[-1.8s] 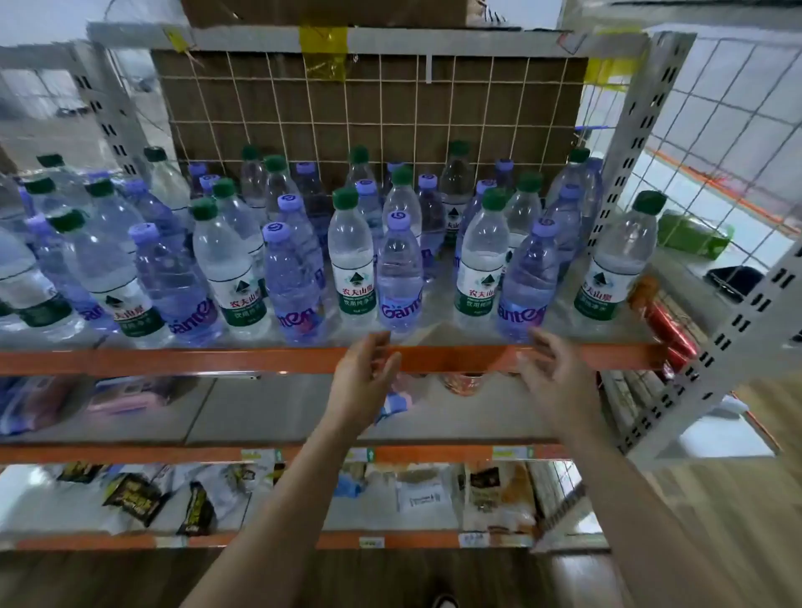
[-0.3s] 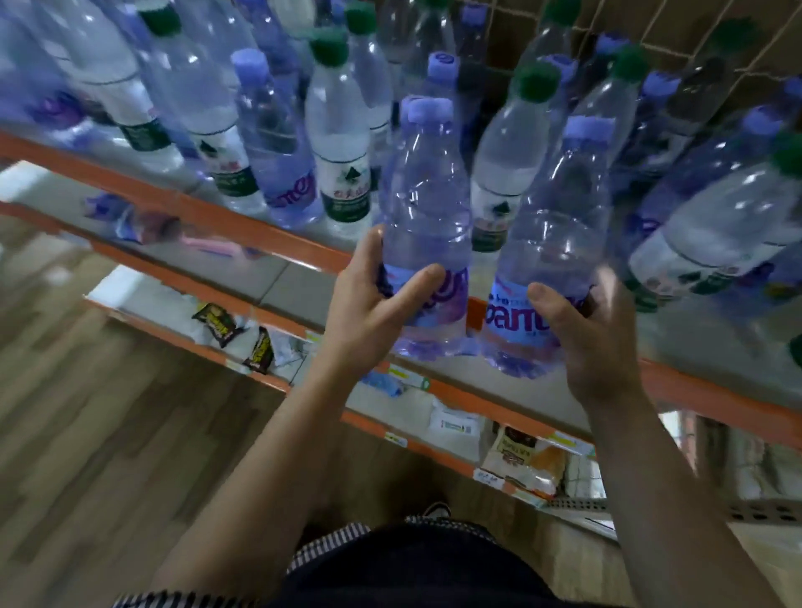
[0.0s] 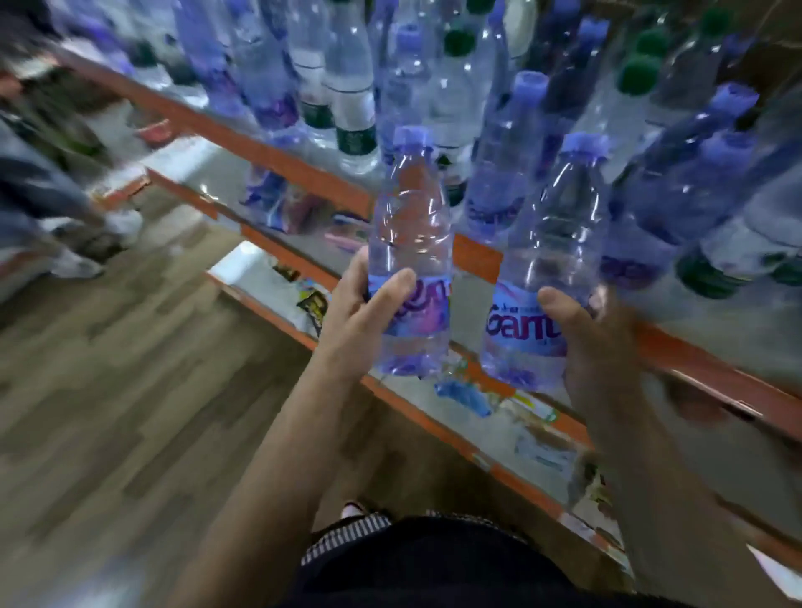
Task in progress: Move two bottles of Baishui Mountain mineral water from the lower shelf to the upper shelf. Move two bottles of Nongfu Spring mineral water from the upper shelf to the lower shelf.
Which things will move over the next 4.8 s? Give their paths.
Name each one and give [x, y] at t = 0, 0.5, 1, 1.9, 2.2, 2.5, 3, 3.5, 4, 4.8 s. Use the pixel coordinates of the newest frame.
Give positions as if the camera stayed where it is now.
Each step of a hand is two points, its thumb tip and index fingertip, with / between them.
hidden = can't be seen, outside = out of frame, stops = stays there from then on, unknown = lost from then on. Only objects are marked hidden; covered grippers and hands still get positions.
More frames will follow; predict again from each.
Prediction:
purple Ganten water bottle: [411, 257] [185, 212] [130, 113] outside outside outside outside outside outside outside
purple Ganten water bottle: [548, 263] [259, 181] [127, 55] outside outside outside outside outside outside outside
left hand: [408, 275]/[412, 258] [165, 210]/[195, 207] [101, 81]/[138, 117] outside outside outside outside outside outside outside
right hand: [530, 292]/[528, 266] [267, 205]/[271, 190] [117, 51]/[161, 74] outside outside outside outside outside outside outside

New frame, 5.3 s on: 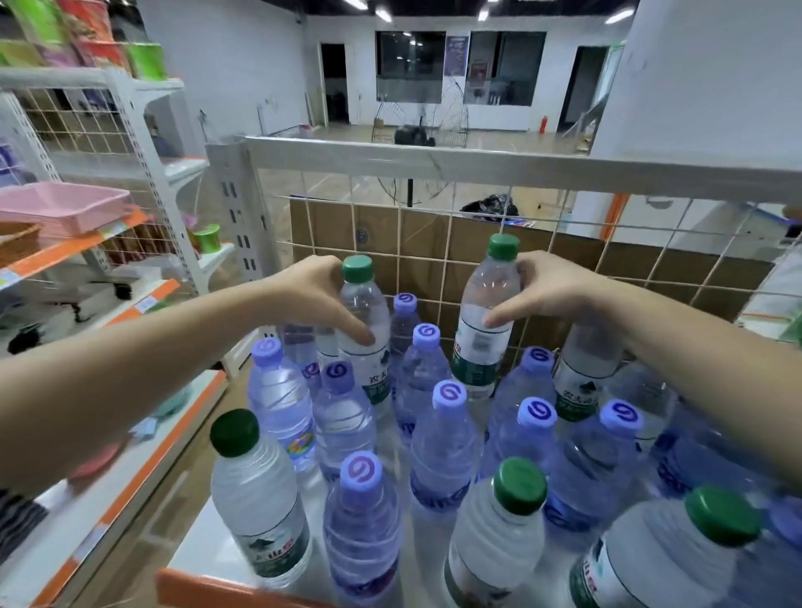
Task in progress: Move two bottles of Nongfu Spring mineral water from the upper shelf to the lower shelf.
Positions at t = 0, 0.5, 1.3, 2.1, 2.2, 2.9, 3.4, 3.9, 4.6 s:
green-capped Nongfu Spring bottle: [363, 332] [380, 198] hidden outside outside hidden hidden outside outside
green-capped Nongfu Spring bottle: [485, 316] [535, 195] hidden hidden hidden hidden outside outside outside
left hand: [376, 341]/[354, 316] [388, 146]/[378, 109] unknown
right hand: [485, 324]/[477, 287] [543, 149]/[546, 104] unknown

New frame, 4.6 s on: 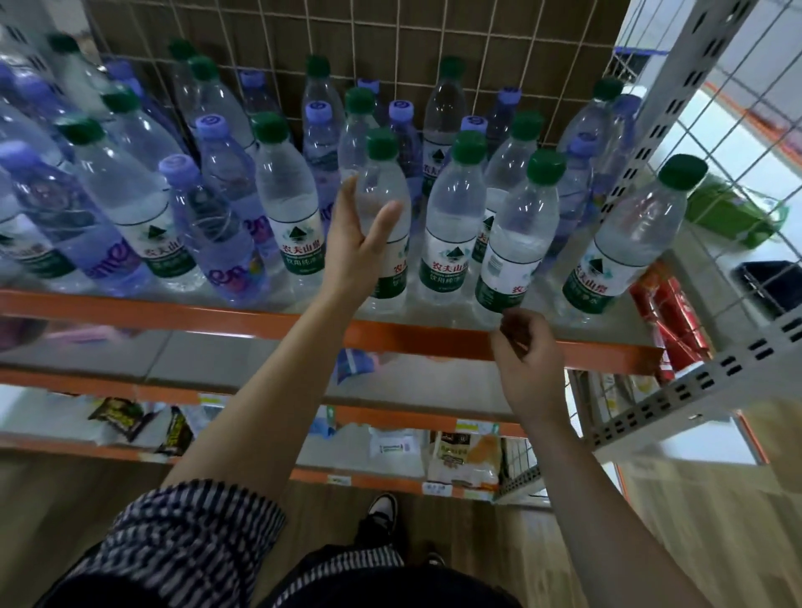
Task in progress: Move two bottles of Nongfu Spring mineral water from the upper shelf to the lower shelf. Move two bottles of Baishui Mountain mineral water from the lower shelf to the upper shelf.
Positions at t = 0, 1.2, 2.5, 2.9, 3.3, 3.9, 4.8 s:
green-capped Nongfu Spring bottle: [382, 223] [353, 227] [353, 227] [353, 227] hidden hidden hidden
purple Ganten water bottle: [73, 226] [73, 226] [95, 215] outside outside outside outside
purple Ganten water bottle: [215, 234] [215, 234] [225, 220] [117, 250] outside outside outside
left hand: [403, 192]/[363, 175] [64, 253]/[48, 235] [120, 243]/[80, 225] outside outside outside outside
right hand: [492, 329]/[499, 312] [200, 265]/[250, 238] [186, 252]/[225, 230] [77, 294]/[118, 273] outside outside outside

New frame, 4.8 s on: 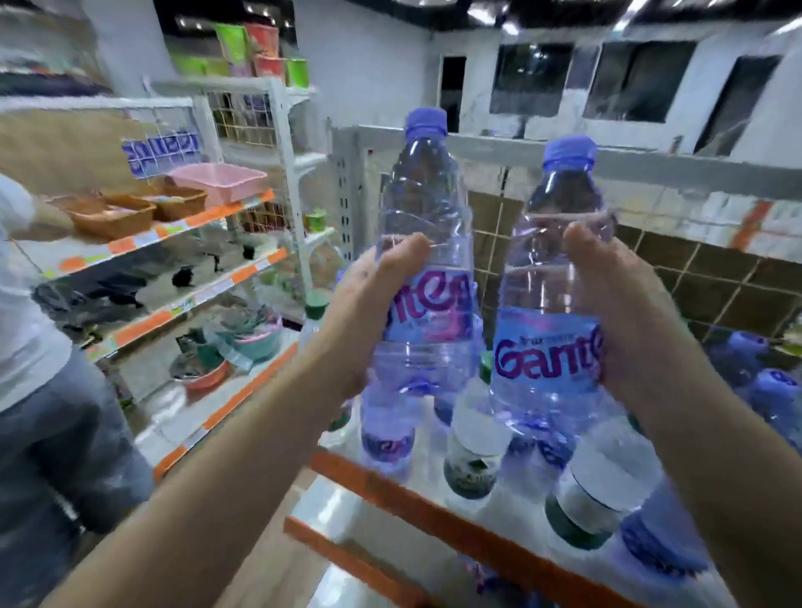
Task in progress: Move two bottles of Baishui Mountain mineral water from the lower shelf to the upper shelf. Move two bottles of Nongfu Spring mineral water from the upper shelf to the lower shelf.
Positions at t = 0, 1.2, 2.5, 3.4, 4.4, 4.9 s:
purple Ganten water bottle: [424, 253] [420, 266] [405, 308] [405, 308] hidden hidden
purple Ganten water bottle: [554, 288] [505, 318] [496, 312] [496, 312] hidden hidden
green-capped Nongfu Spring bottle: [318, 345] [318, 345] [318, 345] [333, 360] outside hidden
green-capped Nongfu Spring bottle: [476, 432] [476, 432] [476, 432] [489, 422] outside hidden
left hand: [429, 249]/[436, 262] [426, 284]/[433, 249] [426, 265]/[427, 265] [342, 410]/[330, 368] outside unknown
right hand: [556, 231]/[525, 233] [495, 320]/[502, 295] [493, 265]/[492, 259] [448, 460]/[500, 425] outside unknown

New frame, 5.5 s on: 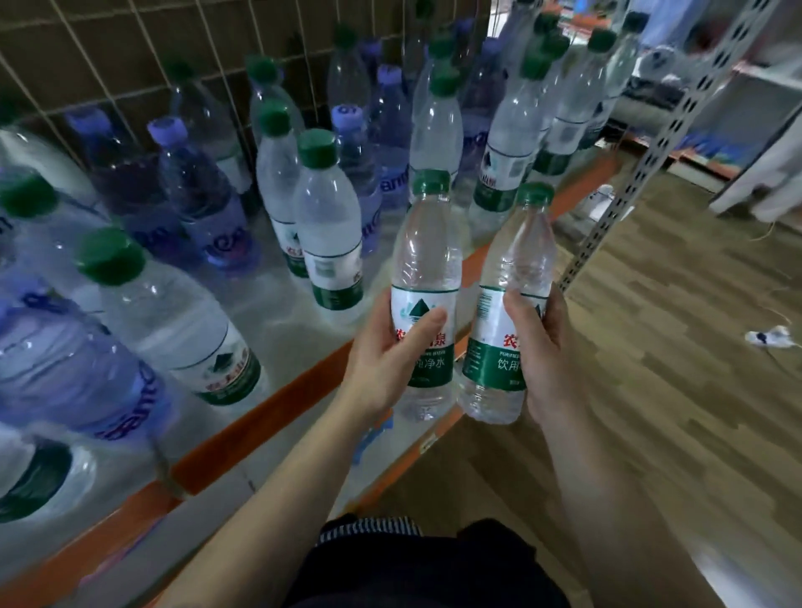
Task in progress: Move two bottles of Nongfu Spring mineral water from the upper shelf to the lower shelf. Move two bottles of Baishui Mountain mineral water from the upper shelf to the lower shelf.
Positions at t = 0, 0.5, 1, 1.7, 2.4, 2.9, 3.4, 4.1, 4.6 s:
green-capped Nongfu Spring bottle: [426, 295] [423, 166] [395, 175] [400, 183] stops
green-capped Nongfu Spring bottle: [509, 305] [519, 195] [510, 178] [480, 163] stops
purple Ganten water bottle: [358, 176] [358, 176] [358, 176] [358, 176] [358, 176] [358, 176] [357, 165] [354, 69] outside
purple Ganten water bottle: [391, 132] [391, 132] [391, 132] [391, 132] [391, 132] [391, 132] [387, 125] [402, 14] outside
left hand: [445, 307]/[433, 287] [448, 201]/[392, 190] [411, 212]/[356, 205] [420, 272]/[389, 265] [432, 261]/[415, 258] [393, 15]/[380, 14] [357, 104]/[333, 132] [338, 28]/[317, 29] outside
right hand: [503, 291]/[514, 265] [519, 189]/[514, 170] [515, 187]/[503, 162] [485, 185]/[486, 139] [482, 165]/[483, 120] outside [391, 106]/[392, 89] outside outside

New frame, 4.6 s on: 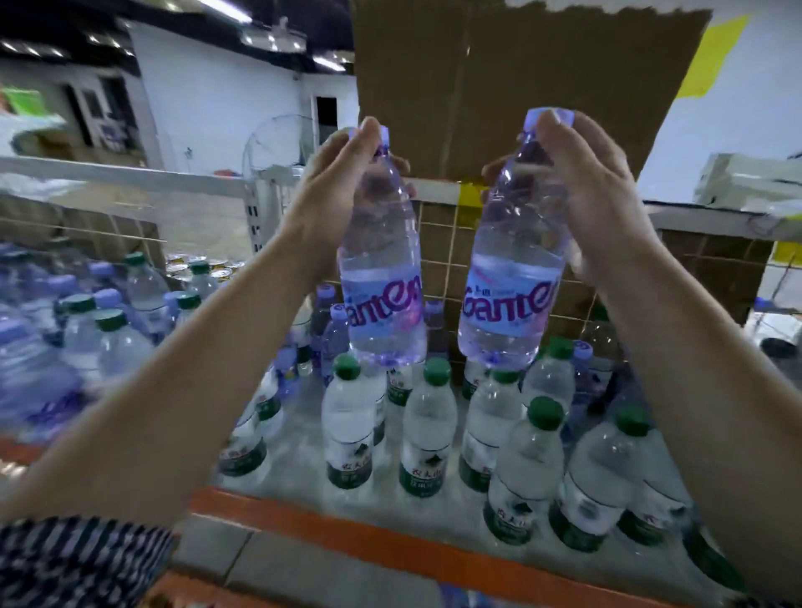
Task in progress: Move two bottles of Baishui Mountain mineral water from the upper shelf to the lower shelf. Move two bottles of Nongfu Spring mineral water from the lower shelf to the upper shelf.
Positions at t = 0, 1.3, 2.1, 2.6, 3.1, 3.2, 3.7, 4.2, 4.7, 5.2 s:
purple Ganten water bottle: [381, 251] outside outside outside outside outside outside outside outside hidden
purple Ganten water bottle: [516, 244] outside outside outside outside stops
left hand: [375, 128]/[388, 150] outside outside outside outside outside outside outside outside outside
right hand: [531, 120]/[521, 142] outside outside outside outside outside outside outside/[21, 309] outside/[13, 322] outside

